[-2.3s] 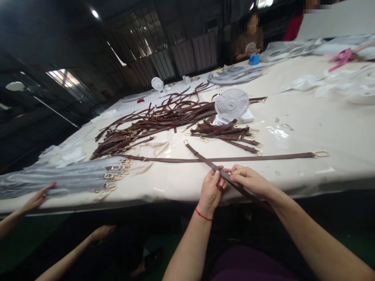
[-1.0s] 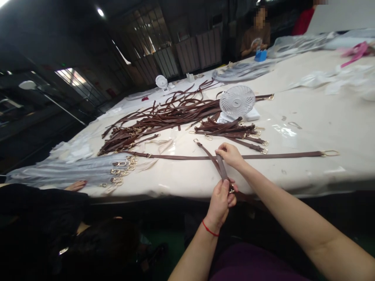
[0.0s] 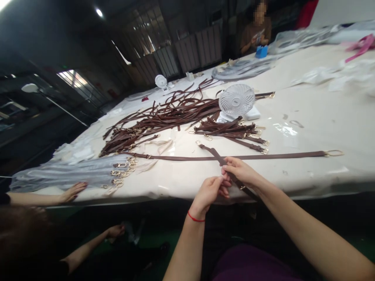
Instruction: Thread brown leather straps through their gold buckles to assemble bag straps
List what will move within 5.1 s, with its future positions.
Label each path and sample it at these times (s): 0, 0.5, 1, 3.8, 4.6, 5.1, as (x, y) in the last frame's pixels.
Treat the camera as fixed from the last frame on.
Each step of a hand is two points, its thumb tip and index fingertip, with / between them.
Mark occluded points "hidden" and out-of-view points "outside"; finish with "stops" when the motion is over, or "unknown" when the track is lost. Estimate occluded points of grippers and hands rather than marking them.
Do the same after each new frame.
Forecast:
brown leather strap with gold buckle: (239, 184) (247, 194) (245, 192) (221, 156) stops
left hand: (223, 175)/(228, 181) (199, 152)/(206, 150) (225, 165)/(228, 164) (192, 152)/(192, 149) (205, 131)/(205, 125) (192, 123)/(191, 124)
right hand: (221, 168)/(222, 167) (229, 180)/(230, 185) (230, 175)/(231, 183) (308, 160)/(302, 158) (252, 155)/(248, 155) (251, 155)/(249, 154)

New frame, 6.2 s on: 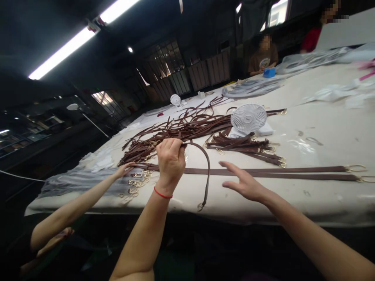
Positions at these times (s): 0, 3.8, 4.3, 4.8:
long brown leather strap with gold clasp: (187, 143) hidden hidden (199, 213)

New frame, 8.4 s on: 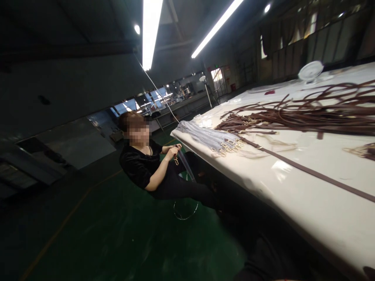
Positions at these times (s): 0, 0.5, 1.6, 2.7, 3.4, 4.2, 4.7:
short brown strap with gold buckle: hidden hidden outside outside outside (374, 224) (332, 228)

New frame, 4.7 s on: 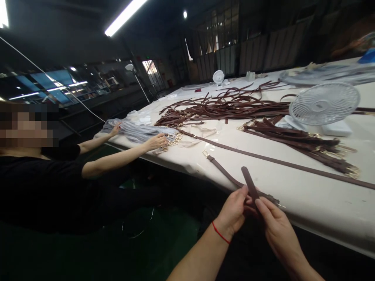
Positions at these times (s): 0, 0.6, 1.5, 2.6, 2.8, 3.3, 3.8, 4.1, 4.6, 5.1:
long brown leather strap with gold clasp: (259, 207) (281, 227) (257, 216) (254, 220) (255, 217) (256, 220) (259, 217) (258, 219) stops
short brown strap with gold buckle: (234, 182) (226, 179) (219, 174) (217, 175) (221, 177) (223, 181) stops
left hand: (248, 187)/(257, 197) (244, 189)/(250, 195) (235, 193)/(238, 197) (240, 200)/(241, 202) (243, 201)/(244, 202) (246, 206)/(245, 204) (248, 204)/(251, 210) (251, 205)/(251, 207) (248, 206)/(250, 202) (250, 206)/(250, 202)
right hand: (256, 202)/(250, 198) (275, 214)/(263, 211) (261, 219)/(254, 218) (256, 222)/(257, 232) (253, 215)/(252, 224) (251, 216)/(250, 223) (252, 212)/(251, 221) (251, 212)/(249, 222) (253, 210)/(252, 222) (255, 213)/(254, 218)

